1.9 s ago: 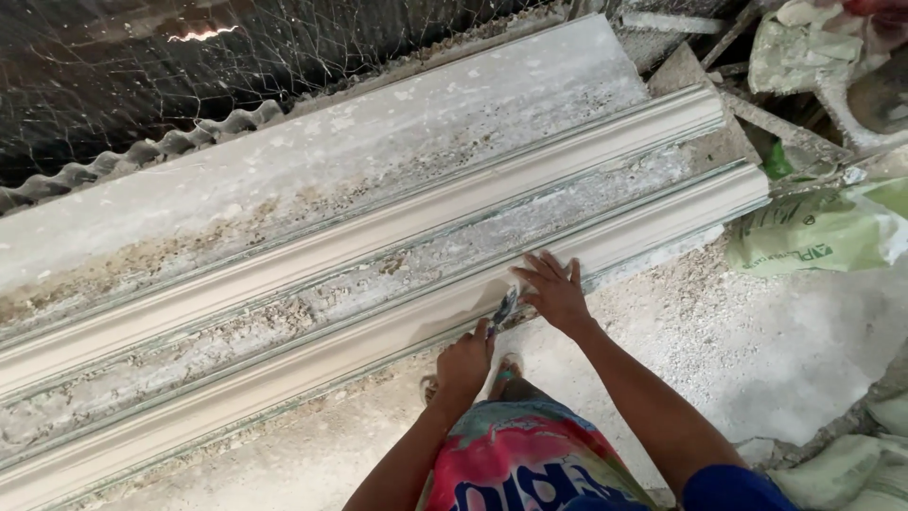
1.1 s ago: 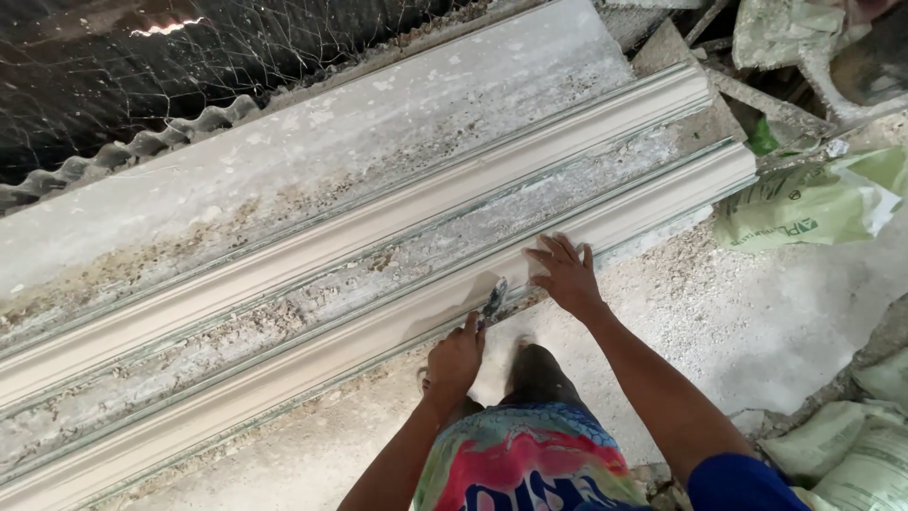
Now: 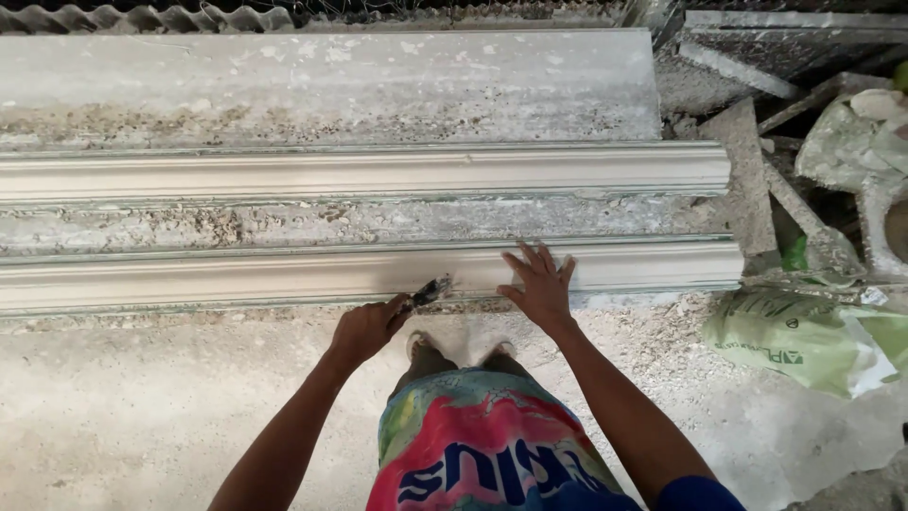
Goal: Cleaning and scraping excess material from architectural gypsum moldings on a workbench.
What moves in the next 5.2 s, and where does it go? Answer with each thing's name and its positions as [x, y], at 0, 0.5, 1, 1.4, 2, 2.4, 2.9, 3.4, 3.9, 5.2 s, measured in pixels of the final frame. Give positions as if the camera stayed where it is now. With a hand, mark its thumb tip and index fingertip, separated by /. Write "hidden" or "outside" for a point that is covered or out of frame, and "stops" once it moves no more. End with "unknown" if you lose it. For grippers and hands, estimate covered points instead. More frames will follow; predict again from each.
dark metal putty knife: [423, 295] [440, 294] [442, 294] [438, 293] [440, 294] [460, 292] [476, 295] [480, 292] [521, 294] [524, 299]
left hand: [403, 319]/[404, 303] [424, 313]/[425, 297] [425, 315]/[424, 301] [422, 312]/[421, 298] [425, 315]/[421, 298] [446, 312]/[443, 296] [463, 313]/[459, 296] [465, 311]/[461, 295] [507, 313]/[503, 294] [522, 314]/[520, 305]
right hand: [497, 288]/[502, 255] [499, 285]/[502, 253] [501, 286]/[502, 253] [505, 285]/[505, 253] [508, 285]/[509, 254] [509, 284]/[509, 254] [513, 286]/[513, 254] [535, 287]/[542, 253] [545, 286]/[578, 251] [594, 305]/[596, 271]

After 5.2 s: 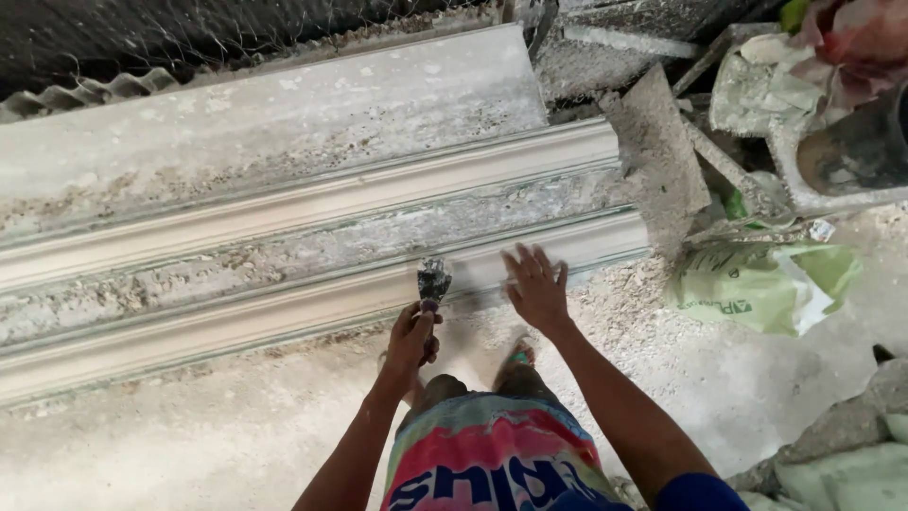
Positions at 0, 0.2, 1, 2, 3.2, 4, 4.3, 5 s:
dark metal putty knife: [430, 297] [443, 300] [398, 313] [424, 309] [438, 307] [473, 311] [507, 302] [506, 306]
left hand: [427, 312]/[430, 303] [440, 327]/[433, 307] [379, 338]/[391, 319] [410, 332]/[419, 323] [419, 332]/[429, 325] [458, 337]/[461, 332] [492, 327]/[500, 320] [484, 333]/[495, 326]
right hand: [510, 289]/[504, 254] [497, 284]/[494, 258] [488, 285]/[488, 255] [479, 289]/[485, 257] [496, 288]/[495, 258] [522, 291]/[523, 263] [527, 288]/[525, 261] [536, 295]/[536, 268]

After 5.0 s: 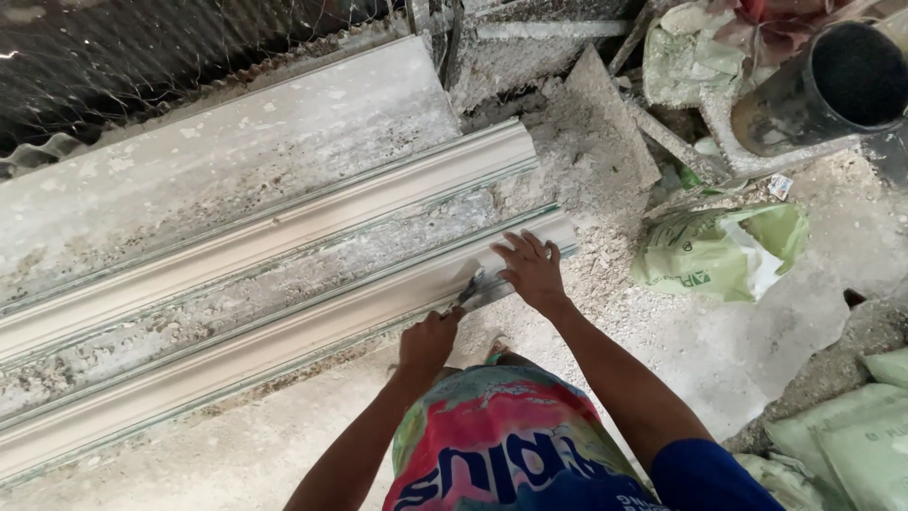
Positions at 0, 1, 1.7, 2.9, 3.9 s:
dark metal putty knife: [467, 291] [474, 292] [515, 272] [554, 250] [457, 210]
left hand: [449, 321]/[459, 312] [457, 319]/[465, 311] [501, 298]/[507, 290] [545, 269]/[547, 270] [440, 220]/[440, 221]
right hand: [498, 274]/[494, 247] [527, 269]/[571, 233] [544, 263]/[564, 242] [559, 261]/[571, 239] [560, 285]/[558, 272]

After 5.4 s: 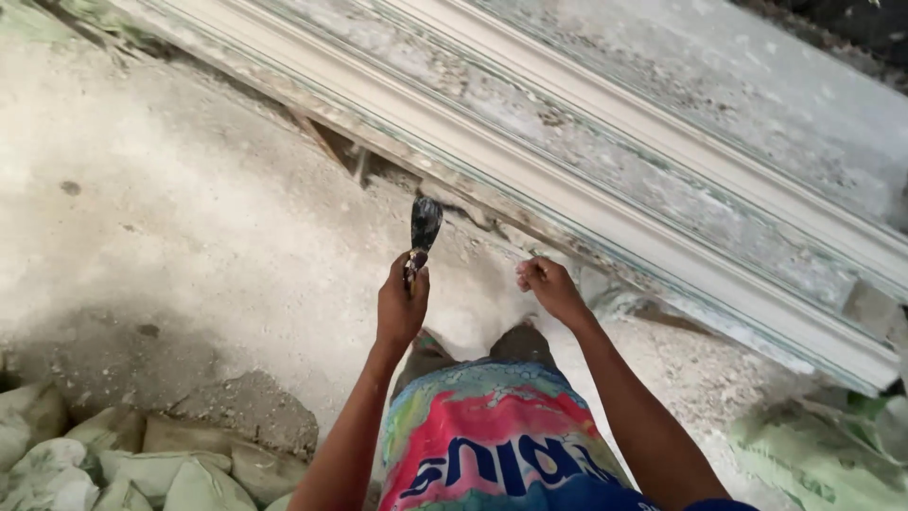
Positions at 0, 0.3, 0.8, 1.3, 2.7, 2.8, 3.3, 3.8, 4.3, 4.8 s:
dark metal putty knife: [421, 244] [387, 225] [274, 94] outside outside outside outside outside outside outside
left hand: [425, 264]/[412, 248] [390, 248]/[380, 236] [288, 114]/[278, 113] outside outside outside outside outside outside outside
right hand: [524, 266]/[519, 273] [463, 220]/[459, 223] [346, 83]/[345, 89] outside outside outside outside outside outside outside

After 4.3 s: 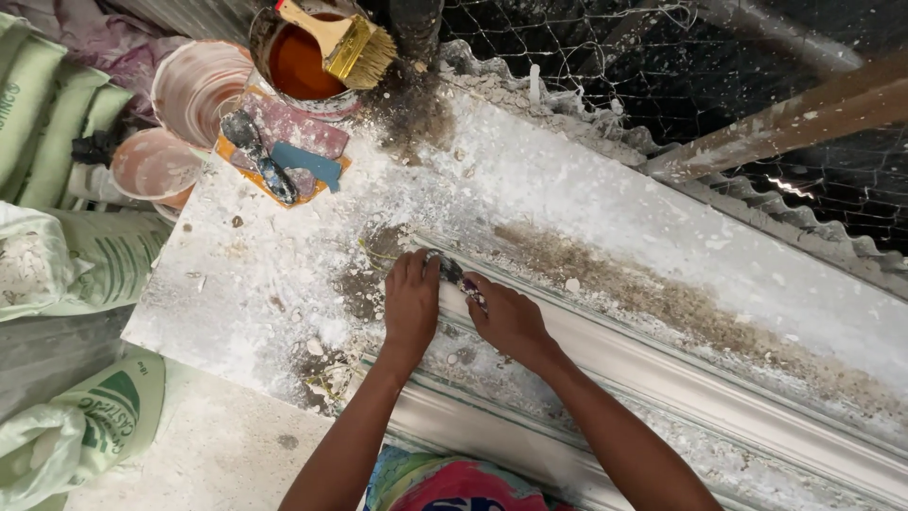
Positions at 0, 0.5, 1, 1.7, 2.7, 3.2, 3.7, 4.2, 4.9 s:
dark metal putty knife: [457, 277] [451, 276] [444, 271] [472, 261] [438, 293] [420, 295] [396, 246] [414, 231] [425, 228]
left hand: [433, 277]/[437, 258] [428, 265]/[430, 265] [420, 256]/[421, 256] [435, 274]/[418, 247] [467, 322]/[458, 302] [420, 329]/[417, 311] [371, 264]/[382, 240] [391, 227]/[402, 226] [400, 221]/[413, 222]
right hand: [473, 301]/[470, 273] [464, 297]/[461, 273] [453, 290]/[452, 266] [490, 281]/[486, 268] [458, 352]/[449, 309] [528, 367]/[542, 345] [529, 344]/[561, 321] [517, 346]/[558, 328] [512, 344]/[557, 329]

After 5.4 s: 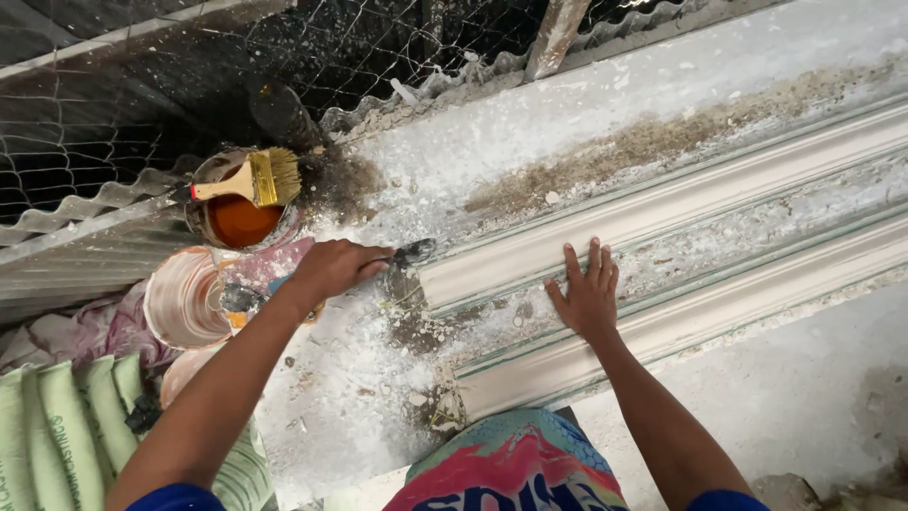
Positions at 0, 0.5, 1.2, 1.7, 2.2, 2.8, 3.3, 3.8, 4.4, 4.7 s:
dark metal putty knife: [402, 255] [429, 248] [412, 254] [428, 259] [433, 263] [441, 257] [462, 250] [487, 245] [413, 253] [535, 220]
left hand: [381, 265]/[388, 259] [412, 260]/[420, 251] [391, 262]/[398, 257] [391, 272]/[410, 258] [402, 276]/[410, 264] [407, 266]/[417, 261] [435, 258]/[443, 257] [460, 251]/[466, 253] [394, 265]/[390, 257] [525, 232]/[520, 228]

